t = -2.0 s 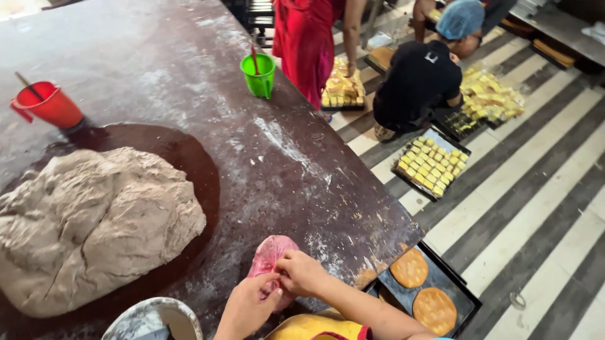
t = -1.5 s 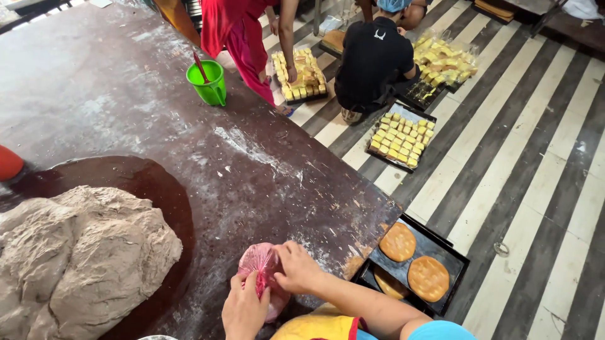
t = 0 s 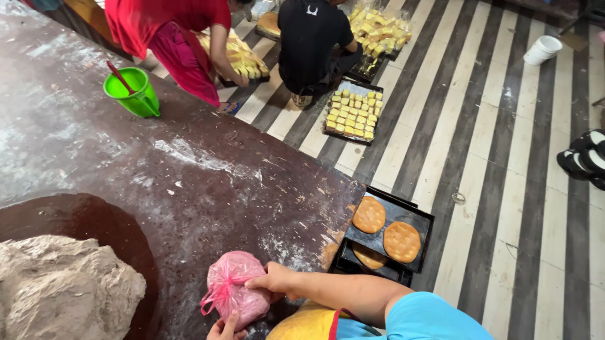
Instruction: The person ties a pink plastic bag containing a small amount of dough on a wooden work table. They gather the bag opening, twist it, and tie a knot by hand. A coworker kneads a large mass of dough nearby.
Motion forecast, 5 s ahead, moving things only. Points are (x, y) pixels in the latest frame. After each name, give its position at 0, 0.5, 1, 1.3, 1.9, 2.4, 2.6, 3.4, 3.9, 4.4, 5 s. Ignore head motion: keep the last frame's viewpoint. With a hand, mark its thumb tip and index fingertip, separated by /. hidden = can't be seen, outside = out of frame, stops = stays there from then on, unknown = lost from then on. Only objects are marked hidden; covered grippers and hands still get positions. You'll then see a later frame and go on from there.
pink plastic bag of dough: (238, 288) (233, 293) (241, 301) (236, 303) (221, 312) (218, 310) (212, 309) (211, 294) (198, 270) (199, 263) (199, 264)
right hand: (246, 286)/(257, 276) (251, 303)/(248, 287) (258, 301)/(235, 268) (255, 301)/(231, 277) (235, 310)/(210, 294) (229, 309)/(204, 289) (232, 306)/(199, 289) (233, 304)/(194, 272) (218, 263)/(175, 247) (217, 258)/(173, 242) (217, 265)/(174, 242)

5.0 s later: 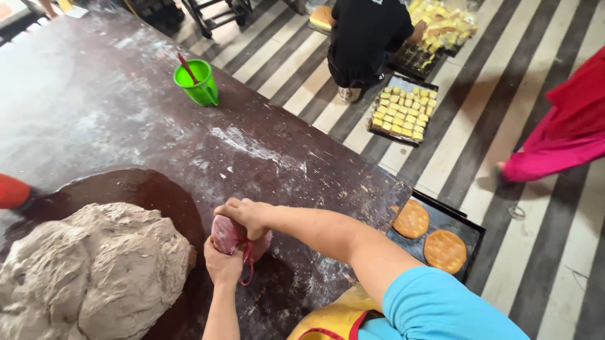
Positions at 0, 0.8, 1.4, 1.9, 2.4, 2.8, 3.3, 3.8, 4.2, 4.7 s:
pink plastic bag of dough: (235, 237) (270, 269) (291, 283) (294, 286) (294, 285) (293, 285) (294, 283) (295, 276) (294, 265) (267, 241)
left hand: (243, 244)/(214, 235) (274, 287)/(255, 287) (287, 298)/(284, 286) (280, 308)/(278, 302) (292, 312)/(283, 297) (293, 313)/(289, 301) (296, 312)/(291, 312) (301, 311)/(292, 309) (293, 333)/(283, 334) (300, 330)/(287, 330)
right hand: (251, 240)/(214, 214) (283, 282)/(270, 244) (307, 268)/(320, 262) (301, 266)/(305, 256) (305, 259)/(309, 255) (309, 254)/(311, 252) (309, 253)/(305, 246) (311, 275)/(305, 262) (299, 252)/(290, 246) (276, 239)/(268, 245)

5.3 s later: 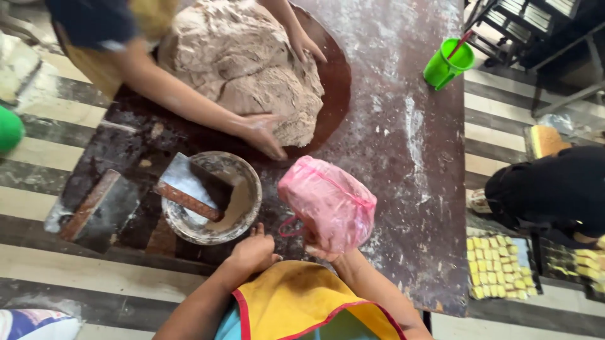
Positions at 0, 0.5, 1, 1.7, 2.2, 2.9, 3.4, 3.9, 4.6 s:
pink plastic bag of dough: (327, 203) (336, 197) (324, 203) (307, 228) (309, 230) stops
left hand: (277, 259)/(266, 239) (278, 260)/(265, 238) (278, 258)/(269, 240) (279, 261)/(273, 248) stops
right hand: (341, 208)/(328, 207) (336, 209)/(327, 209) (339, 203)/(329, 199) (316, 216)/(317, 227) (316, 222)/(325, 233) (318, 222)/(324, 230) (319, 222)/(328, 233) (318, 225)/(327, 230) (320, 224)/(323, 214)

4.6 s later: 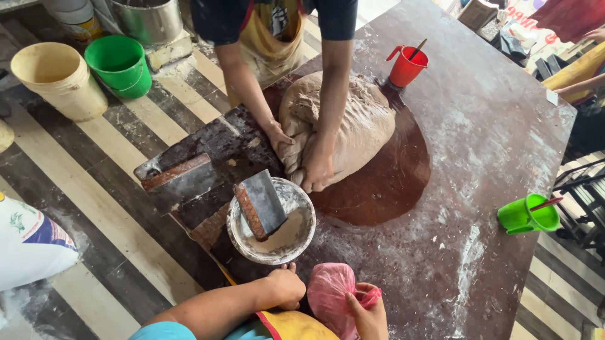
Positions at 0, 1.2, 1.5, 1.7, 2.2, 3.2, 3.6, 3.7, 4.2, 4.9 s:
pink plastic bag of dough: (334, 296) (341, 303) (336, 295) (346, 284) (247, 222) outside stops
left hand: (294, 308)/(294, 291) (303, 315)/(306, 281) outside/(340, 297) (332, 339)/(336, 300) (121, 282)/(118, 282) (260, 333)/(257, 323) (252, 328)/(247, 317) (233, 307)/(230, 302) (227, 220)/(217, 207) (233, 215)/(215, 199)
right hand: (349, 294)/(355, 286) (361, 290)/(358, 287) (346, 301)/(344, 287) (334, 319)/(331, 300) unknown

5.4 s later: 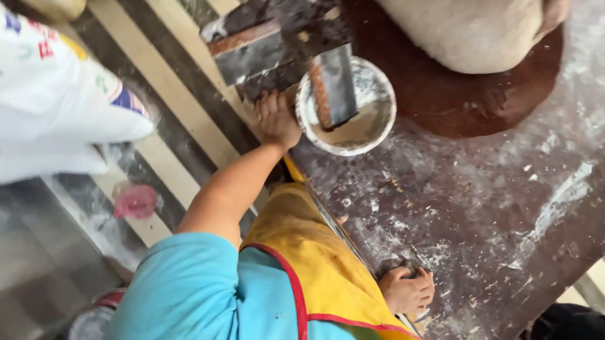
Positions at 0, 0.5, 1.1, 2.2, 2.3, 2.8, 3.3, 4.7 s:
left hand: (297, 110)/(281, 90) (296, 107)/(280, 87) (291, 121)/(274, 94) stops
right hand: (407, 271)/(420, 269) (407, 269)/(422, 267) (396, 280)/(412, 283) (393, 283)/(409, 286) (392, 282)/(408, 285) (392, 282)/(407, 285) (390, 281)/(409, 288) (392, 282)/(405, 282)

